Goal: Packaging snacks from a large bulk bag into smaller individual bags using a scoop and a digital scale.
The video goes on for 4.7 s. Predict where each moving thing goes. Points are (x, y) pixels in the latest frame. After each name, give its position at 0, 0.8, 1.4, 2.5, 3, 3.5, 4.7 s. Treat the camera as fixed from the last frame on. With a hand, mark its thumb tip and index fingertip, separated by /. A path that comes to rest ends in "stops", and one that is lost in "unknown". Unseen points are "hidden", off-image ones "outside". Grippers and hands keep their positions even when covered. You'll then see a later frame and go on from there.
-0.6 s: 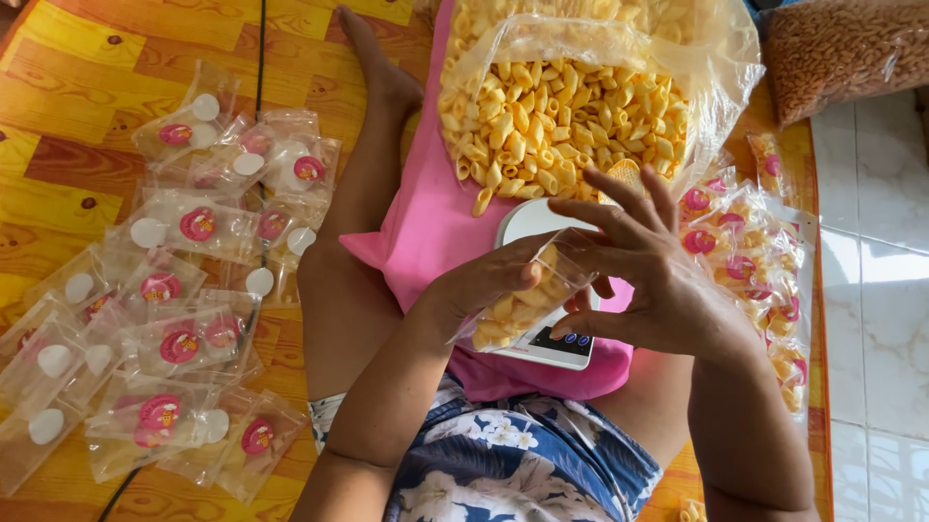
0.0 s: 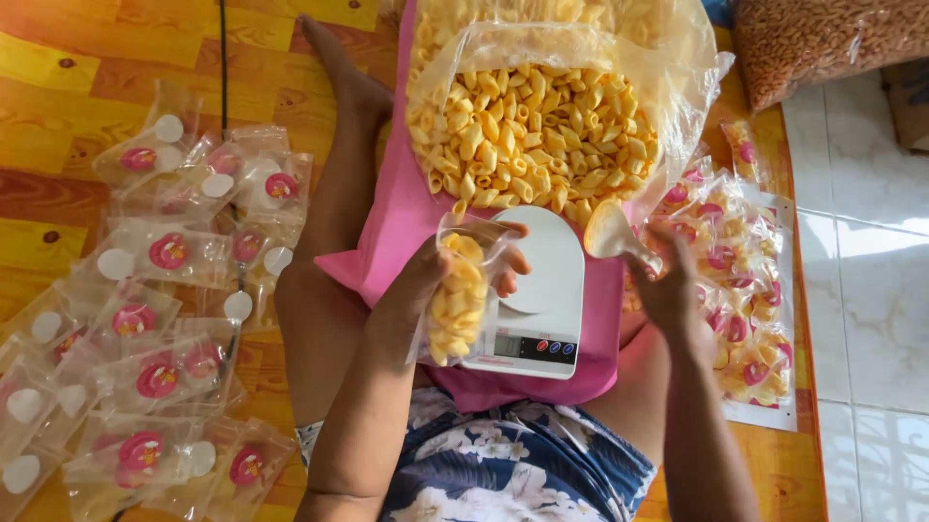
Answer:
small clear bag of yellow snacks: (457, 294) (418, 284) (418, 275) (415, 328) (409, 333) (489, 317) (544, 314)
white plastic scoop: (615, 236) (544, 107) (527, 94) stops
left hand: (434, 261)/(515, 231) (384, 250)/(471, 203) (381, 236)/(471, 202) (404, 336)/(493, 278) (379, 344)/(479, 276) (461, 307)/(544, 242) (551, 347)/(556, 294)
right hand: (623, 254)/(649, 224) (550, 142)/(562, 112) (477, 163)/(498, 151) (490, 199)/(490, 192) (506, 193)/(500, 175) (528, 333)/(525, 273) (580, 305)/(586, 296)

